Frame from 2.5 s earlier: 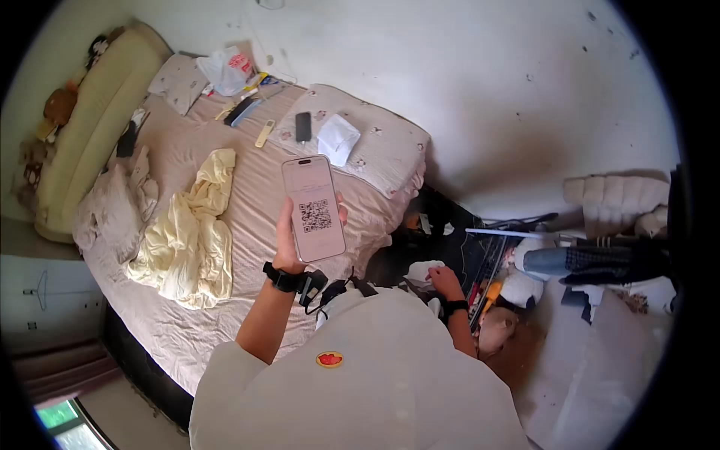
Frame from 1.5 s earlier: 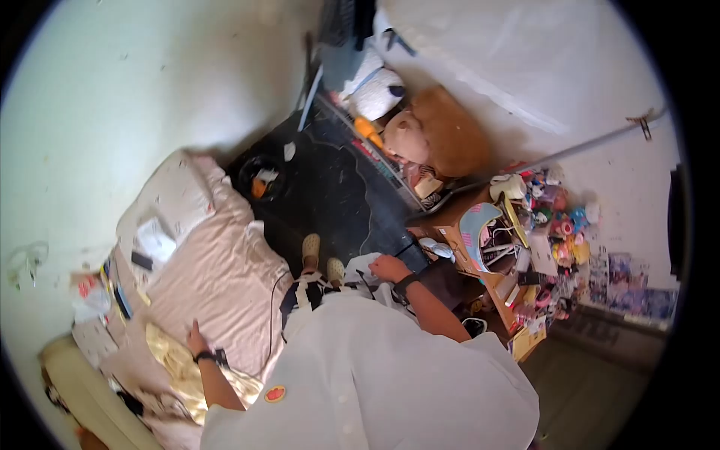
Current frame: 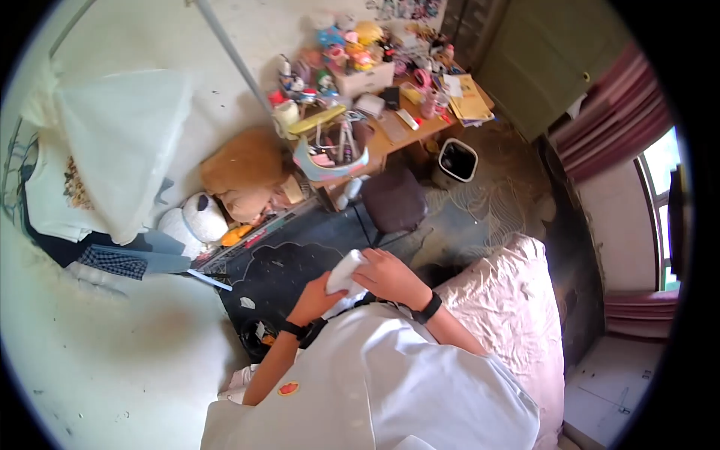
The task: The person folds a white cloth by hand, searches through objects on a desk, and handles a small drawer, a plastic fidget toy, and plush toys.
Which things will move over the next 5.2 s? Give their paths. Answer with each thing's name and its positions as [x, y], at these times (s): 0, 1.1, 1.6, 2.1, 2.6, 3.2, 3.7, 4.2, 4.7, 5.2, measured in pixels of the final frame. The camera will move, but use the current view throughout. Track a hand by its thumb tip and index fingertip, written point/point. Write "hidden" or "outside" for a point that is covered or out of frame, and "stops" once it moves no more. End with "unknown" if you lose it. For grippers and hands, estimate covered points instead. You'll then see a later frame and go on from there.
white cloth: [347, 273] [408, 176] [385, 154] [385, 135] [425, 125] [449, 127] [413, 116] [422, 124] [421, 126] [445, 107]
left hand: [347, 292]/[340, 278] [409, 199]/[413, 181] [380, 158]/[378, 134] [378, 134]/[367, 127] [426, 139]/[408, 129] [435, 143]/[422, 121] [411, 123]/[396, 109] [417, 138]/[414, 125] [418, 137]/[409, 125] [449, 126]/[435, 112]
right hand: [359, 280]/[359, 274] [414, 187]/[414, 165] [390, 165]/[391, 153] [393, 144]/[401, 120] [435, 131]/[426, 122] [453, 130]/[453, 121] [440, 126]/[448, 105] [424, 126]/[429, 113] [432, 123]/[438, 104] [457, 119]/[455, 99]

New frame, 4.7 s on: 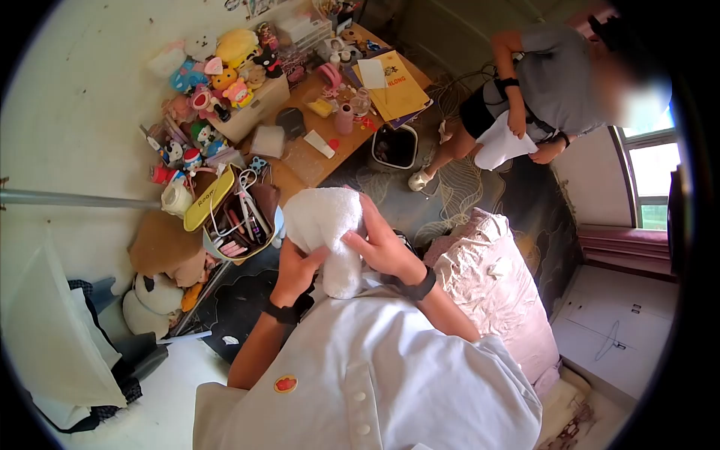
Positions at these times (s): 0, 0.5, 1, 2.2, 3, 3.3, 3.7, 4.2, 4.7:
white cloth: [328, 233] [361, 173] [393, 187] [353, 142] [355, 148] [349, 184] [339, 194] [334, 187] [316, 140]
left hand: [327, 249]/[313, 218] [371, 205]/[347, 185] [403, 206]/[377, 187] [369, 161]/[351, 159] [347, 169]/[343, 162] [349, 201]/[337, 192] [343, 207]/[324, 196] [331, 204]/[325, 192] [333, 156]/[313, 140]
right hand: [342, 237]/[347, 190] [381, 204]/[376, 150] [402, 190]/[380, 158] [373, 123]/[339, 120] [381, 139]/[350, 116] [387, 182]/[342, 148] [370, 186]/[324, 161] [359, 179]/[331, 161] [339, 137]/[319, 111]

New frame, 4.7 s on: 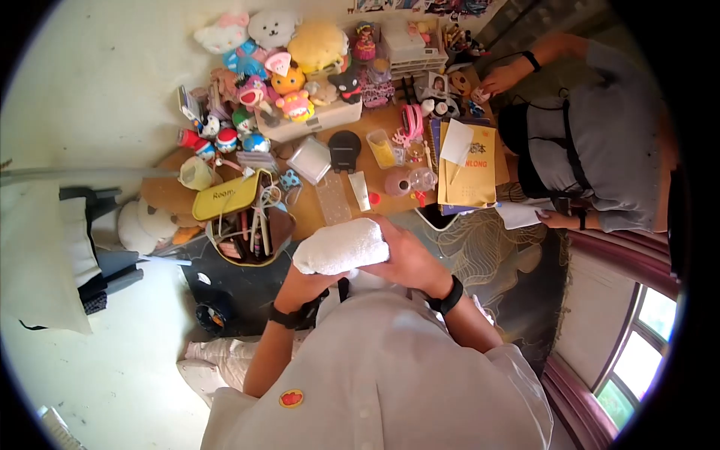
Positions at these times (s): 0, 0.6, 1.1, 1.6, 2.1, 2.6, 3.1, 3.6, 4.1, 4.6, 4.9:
white cloth: [340, 247] [348, 217] [366, 203] [356, 202] [358, 182] [367, 187] [370, 198] [374, 191] [366, 192] [366, 203] [364, 205]
small white organizer drawer: [311, 120] [311, 120] [311, 120] [311, 120] [311, 120] [313, 126] [314, 125] [315, 127] [319, 137] [319, 145] [319, 145]
left hand: [348, 271]/[339, 237] [353, 251]/[333, 212] [368, 275]/[365, 240] [342, 229]/[338, 209] [302, 140]/[306, 141] [308, 127]/[313, 129] [308, 124]/[312, 126] [308, 128]/[313, 132] [318, 153]/[321, 155] [319, 168]/[325, 169] [318, 169]/[325, 170]
right hand: [361, 264]/[360, 219] [369, 218]/[390, 163] [374, 201]/[377, 181] [356, 222]/[356, 192] [360, 193]/[364, 169] [370, 198]/[376, 175] [372, 211]/[376, 187] [375, 204]/[376, 183] [371, 207]/[368, 189] [370, 217]/[373, 192] [369, 218]/[374, 195]

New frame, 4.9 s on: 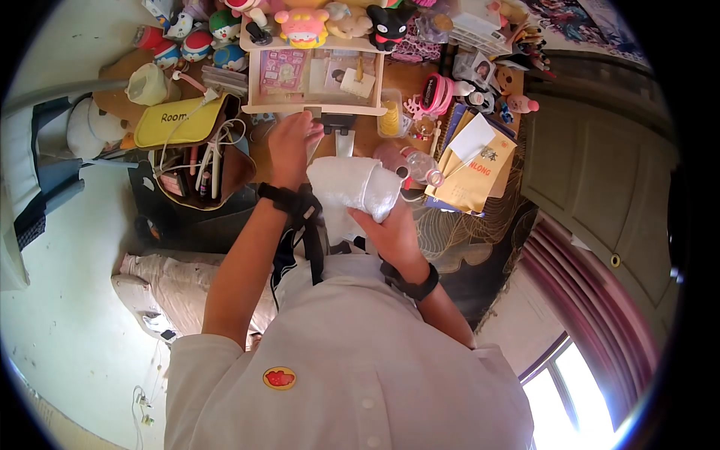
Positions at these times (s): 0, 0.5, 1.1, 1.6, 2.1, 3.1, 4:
white cloth: [351, 191] [347, 185] [349, 193] [347, 200] [353, 202] [361, 216] [344, 187]
left hand: [304, 114]/[311, 116] [308, 117]/[307, 129] [367, 99]/[370, 78] [347, 88]/[336, 75] [319, 83]/[315, 87] [278, 143]/[283, 147] [301, 123]/[303, 128]
right hand: [352, 211]/[367, 181] [349, 207]/[365, 177] [357, 218]/[370, 184] [354, 224]/[371, 193] [360, 227]/[377, 195] [368, 233]/[382, 194] [350, 208]/[364, 178]

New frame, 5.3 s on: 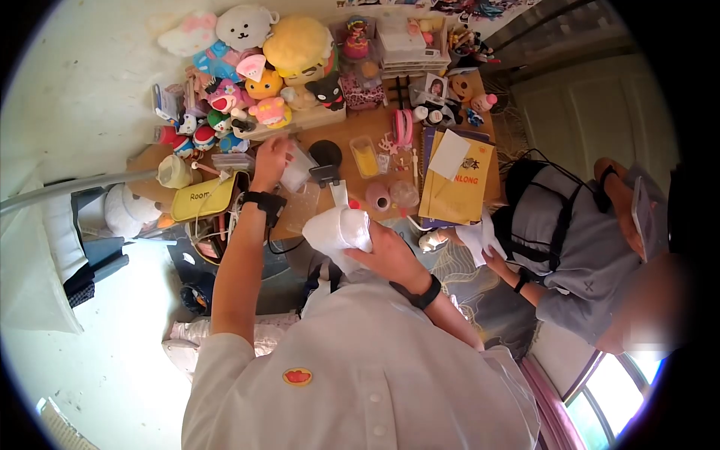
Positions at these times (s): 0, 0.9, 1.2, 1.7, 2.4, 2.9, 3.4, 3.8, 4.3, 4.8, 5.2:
white cloth: [336, 232] [340, 232] [333, 235] [331, 239] [334, 244] [333, 248] [334, 239] [333, 232] [333, 236] [333, 243] [327, 250]
small white organizer drawer: [300, 129] [299, 131] [298, 133] [299, 137] [302, 143] [302, 145] [302, 141] [299, 134] stops
clear square plastic box: [296, 169] [296, 169] [296, 169] [296, 169] [296, 169] [296, 169] [296, 169] [296, 169] [296, 192] [293, 194] [293, 168]
left hand: [287, 139]/[290, 137] [293, 131]/[297, 137] [295, 142]/[297, 148] [298, 146]/[300, 156] [301, 162]/[305, 168] [301, 166]/[307, 171] [303, 156]/[308, 162] [297, 137]/[302, 143] [285, 148]/[293, 148] [319, 235]/[312, 216] [315, 209]/[304, 188]
right hand: [348, 252]/[356, 221] [347, 251]/[359, 223] [342, 254]/[352, 224] [340, 257]/[350, 228] [344, 261]/[353, 235] [341, 263]/[352, 243] [342, 254]/[350, 231] [342, 248]/[351, 226] [342, 251]/[352, 228] [341, 258]/[352, 232] [336, 264]/[345, 239]

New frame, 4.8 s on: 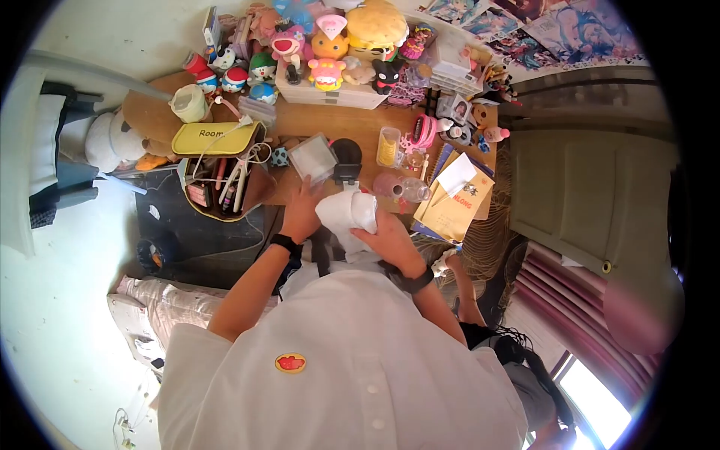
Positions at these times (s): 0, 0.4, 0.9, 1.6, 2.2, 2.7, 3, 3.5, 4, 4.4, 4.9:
white cloth: [347, 215] [340, 220] [336, 214] [329, 220] [321, 264] [321, 247] [349, 262] [375, 287] [409, 290] [435, 288] [457, 290]
clear square plastic box: [313, 159] [316, 137] stops
left hand: [323, 208]/[321, 187] [323, 183]/[319, 159] [304, 211]/[314, 188] [320, 260]/[325, 229] [314, 277]/[313, 247] [307, 261]/[306, 243] [316, 271]/[318, 259] [339, 271]/[341, 260] [360, 236]/[357, 227] [376, 235]/[371, 226] [446, 303]/[454, 271]
right hand: [353, 231]/[366, 210] [347, 236]/[360, 214] [339, 226]/[352, 199] [333, 245]/[357, 203] [315, 287]/[334, 248] [324, 258]/[343, 230] [367, 272]/[377, 247] [384, 306]/[397, 287] [419, 305]/[426, 285] [442, 298]/[447, 278] [464, 306]/[471, 278]

